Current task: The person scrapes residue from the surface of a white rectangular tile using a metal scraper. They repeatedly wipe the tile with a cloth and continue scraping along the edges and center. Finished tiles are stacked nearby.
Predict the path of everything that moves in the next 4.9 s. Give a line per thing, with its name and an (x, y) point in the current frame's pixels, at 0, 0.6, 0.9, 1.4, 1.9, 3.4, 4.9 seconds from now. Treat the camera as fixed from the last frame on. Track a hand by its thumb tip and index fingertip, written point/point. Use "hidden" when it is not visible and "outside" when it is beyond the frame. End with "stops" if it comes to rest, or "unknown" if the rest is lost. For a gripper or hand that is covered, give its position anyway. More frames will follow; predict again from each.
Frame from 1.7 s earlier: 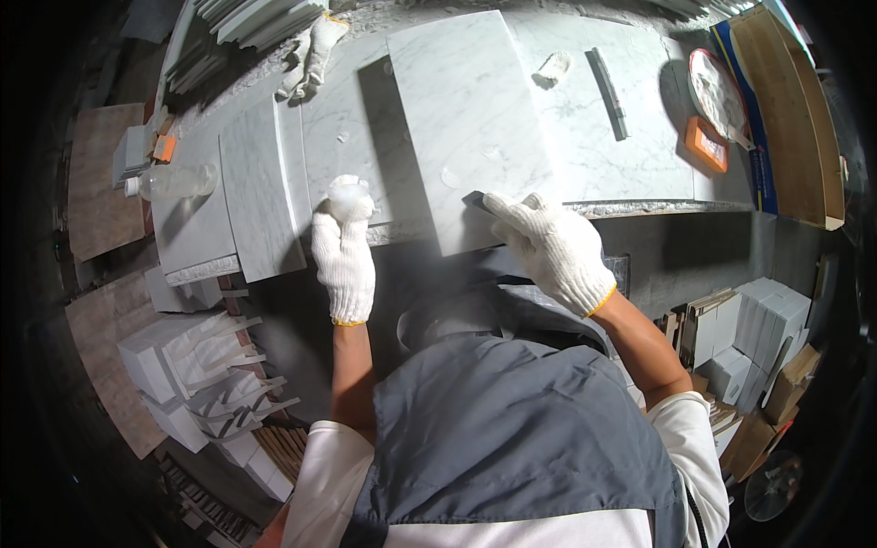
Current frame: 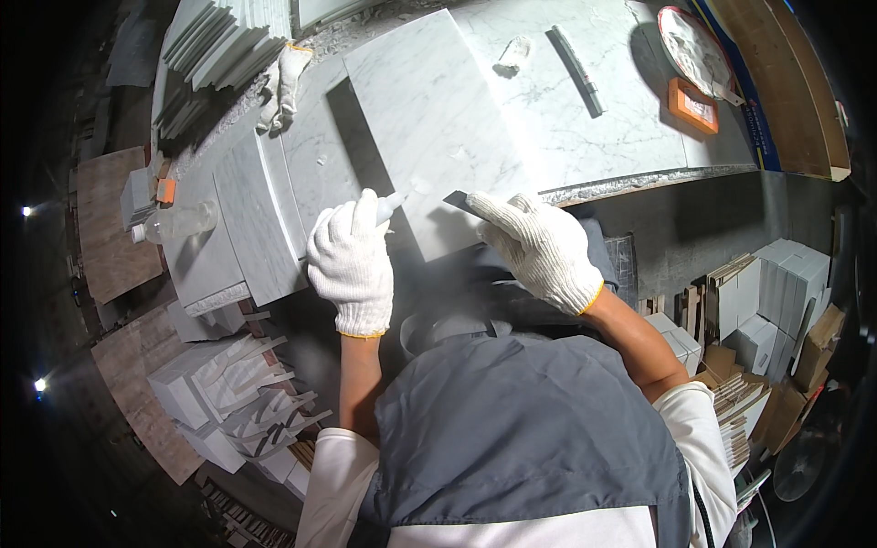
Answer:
small translucent glue bottle: (385, 208) (386, 207) (386, 205) (387, 206) (387, 207) (354, 203) (311, 181)
metal scraper blade: (459, 200) (459, 200) (459, 200) (460, 200) (460, 200) (465, 198) (464, 155)
left hand: (379, 226)/(365, 195) (378, 224)/(367, 193) (379, 224)/(369, 192) (380, 224)/(372, 191) (379, 225)/(370, 191) (371, 210)/(343, 190) (407, 244)/(374, 223)
right hand: (492, 233)/(470, 200) (491, 230)/(470, 195) (491, 233)/(471, 199) (491, 231)/(472, 198) (492, 232)/(472, 197) (493, 231)/(470, 190) (498, 189)/(481, 160)

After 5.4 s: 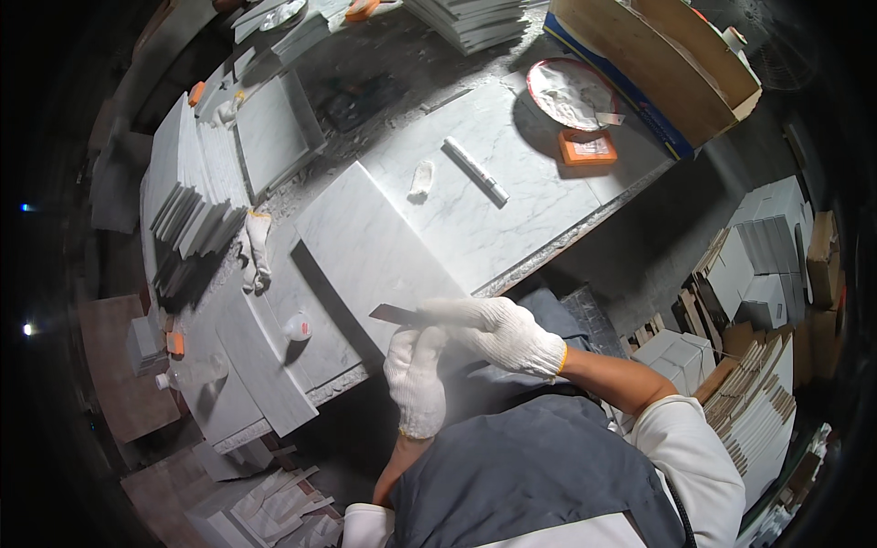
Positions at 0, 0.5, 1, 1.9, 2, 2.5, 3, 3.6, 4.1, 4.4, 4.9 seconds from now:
metal scraper blade: (397, 315) (404, 311) (431, 308) (437, 309) (437, 299) (439, 308) (440, 305) (437, 303) (438, 304) (447, 295) (455, 303)
metal scraper blade: (606, 119) (609, 120) (597, 108) (435, 280) (423, 315) (435, 288) (436, 290) (428, 308) (432, 300) (459, 261) (452, 297)
left hand: (430, 332)/(431, 335) (422, 336)/(422, 331) (442, 341)/(441, 329) (446, 333)/(448, 327) (446, 332)/(448, 328) (446, 332)/(450, 327) (442, 331)/(448, 328) (444, 330)/(448, 327) (442, 329)/(445, 325) (441, 329)/(434, 315) (439, 332)/(439, 316)
right hand: (446, 330)/(426, 305) (609, 121)/(622, 102) (626, 120)/(619, 116) (467, 306)/(451, 287) (457, 329)/(442, 310) (465, 309)/(450, 292) (472, 299)/(446, 282) (471, 319)/(442, 298) (468, 316)/(455, 302) (490, 276)/(477, 256) (487, 321)/(467, 289)

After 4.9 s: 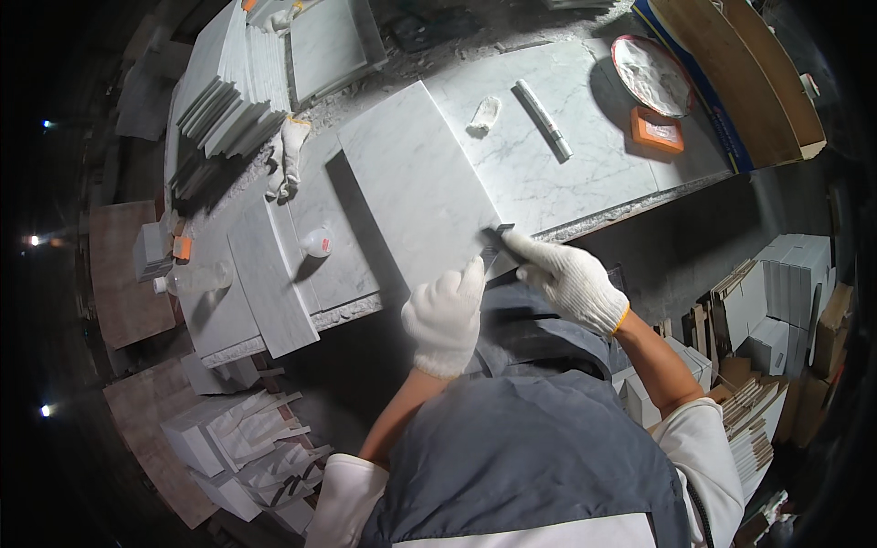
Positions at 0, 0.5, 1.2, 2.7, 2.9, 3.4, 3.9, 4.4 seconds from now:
metal scraper blade: (495, 248) (489, 250) (506, 251) (501, 234) (453, 244) (418, 228) (409, 224) (409, 228)
metal scraper blade: (497, 240) (507, 223) hidden (677, 107) stops
left hand: (471, 275)/(475, 258) (464, 275)/(462, 258) (484, 286)/(477, 272) (431, 270)/(402, 231) (418, 276)/(375, 251) (448, 291)/(398, 265) (461, 298)/(403, 265) (462, 297)/(402, 265)
right hand: (524, 275)/(511, 236) (539, 250)/(525, 226) (679, 108)/(671, 102) (516, 270)/(512, 216) (481, 272)/(466, 234) (448, 247)/(434, 223) stops

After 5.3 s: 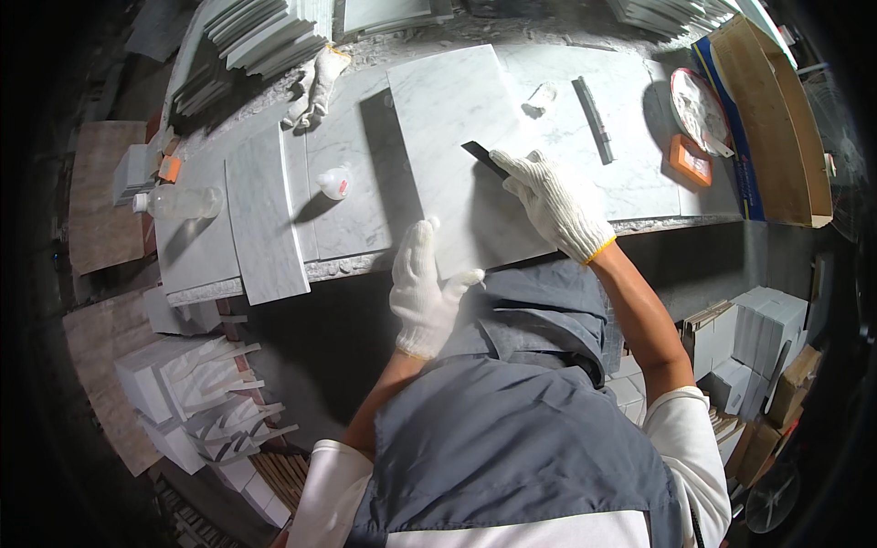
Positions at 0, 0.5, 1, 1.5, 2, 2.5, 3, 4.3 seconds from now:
metal scraper blade: (482, 156) (469, 155) (464, 159) (461, 161) (464, 158) (473, 199) (605, 187) (627, 193)
left hand: (482, 273)/(423, 224) (483, 274)/(423, 224) (481, 273)/(419, 225) (480, 272)/(420, 226) (482, 276)/(420, 224) (479, 273)/(418, 223) (445, 122)/(412, 80) (586, 327)/(590, 287)
right hand: (515, 181)/(497, 157) (505, 186)/(489, 152) (506, 190)/(484, 162) (499, 183)/(487, 148) (503, 196)/(479, 163) (531, 199)/(498, 177) (614, 218)/(606, 201) (619, 220)/(615, 207)

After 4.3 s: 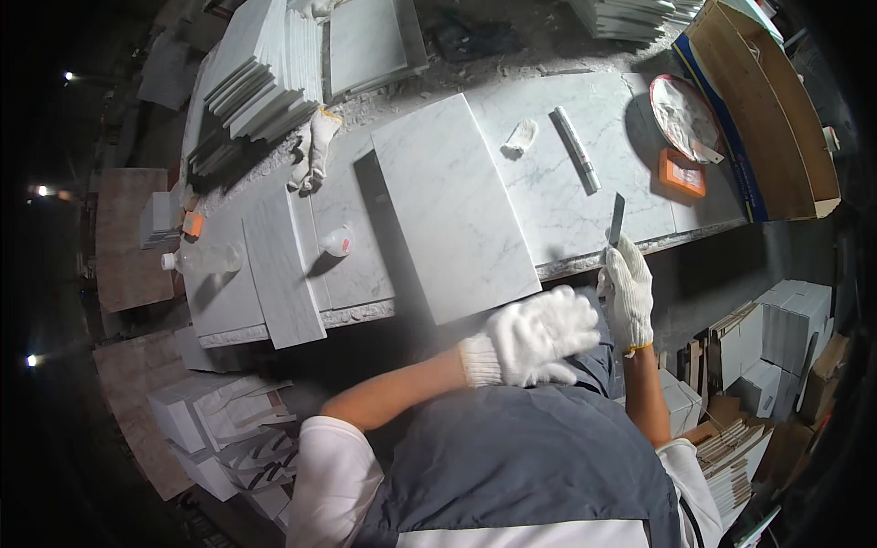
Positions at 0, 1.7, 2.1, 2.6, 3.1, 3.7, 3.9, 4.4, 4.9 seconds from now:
metal scraper blade: (617, 219) (610, 192) (586, 204) (584, 201) (576, 206) stops
small white cloth: (521, 137) (521, 137) (521, 137) (526, 131) (402, 112) (389, 126) (448, 150) (448, 135) (471, 103)
left hand: (575, 360)/(578, 321) (532, 285)/(541, 233) (448, 168)/(426, 144) (527, 158)/(526, 125) (404, 130)/(403, 139) (408, 132)/(399, 152) (437, 143)/(425, 156) (443, 138)/(435, 152) (481, 113)/(457, 124)
right hand: (609, 248)/(607, 235) (628, 221)/(622, 205) (602, 231)/(598, 217) (596, 230)/(594, 215) (593, 230)/(592, 219) (590, 233)/(590, 222) stops

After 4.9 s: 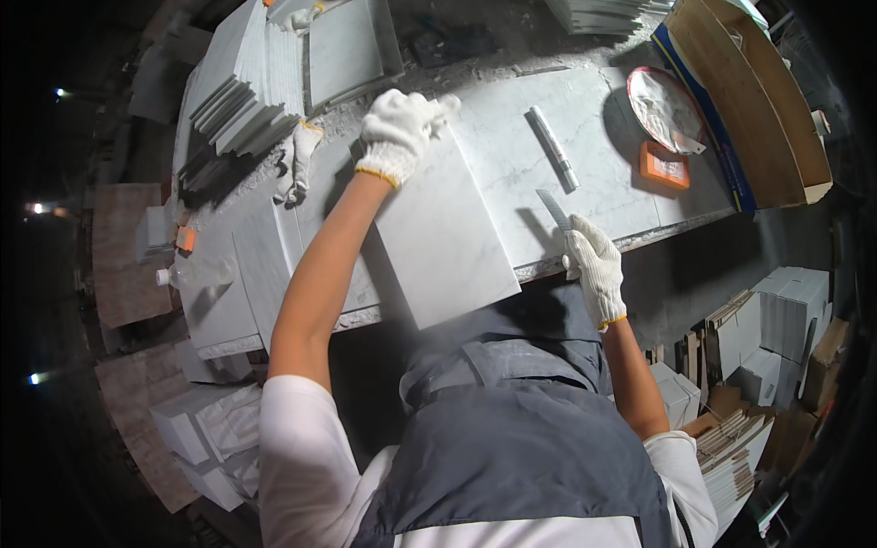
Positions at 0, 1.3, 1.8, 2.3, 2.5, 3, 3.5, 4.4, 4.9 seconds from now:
metal scraper blade: (554, 210) (553, 211) (550, 211) (550, 212) (549, 215) (545, 218) (545, 218) (557, 211) (597, 221)
small white cloth: (445, 108) (411, 200) (444, 291) (427, 204) (453, 243) (446, 210) (444, 114) (506, 303) (515, 131)
left hand: (456, 118)/(433, 129) (414, 229)/(428, 210) (410, 284)/(433, 267) (421, 241)/(439, 224) (421, 252)/(443, 236) (421, 234)/(439, 216) (459, 119)/(434, 134) (490, 315)/(493, 310) (502, 202)/(486, 155)
right hand: (571, 235)/(570, 222) (571, 236)/(569, 221) (570, 236)/(567, 222) (569, 238)/(566, 224) (569, 237)/(566, 224) (566, 239)/(562, 227) (567, 239)/(563, 227) (577, 236)/(572, 222) (609, 249)/(602, 235)

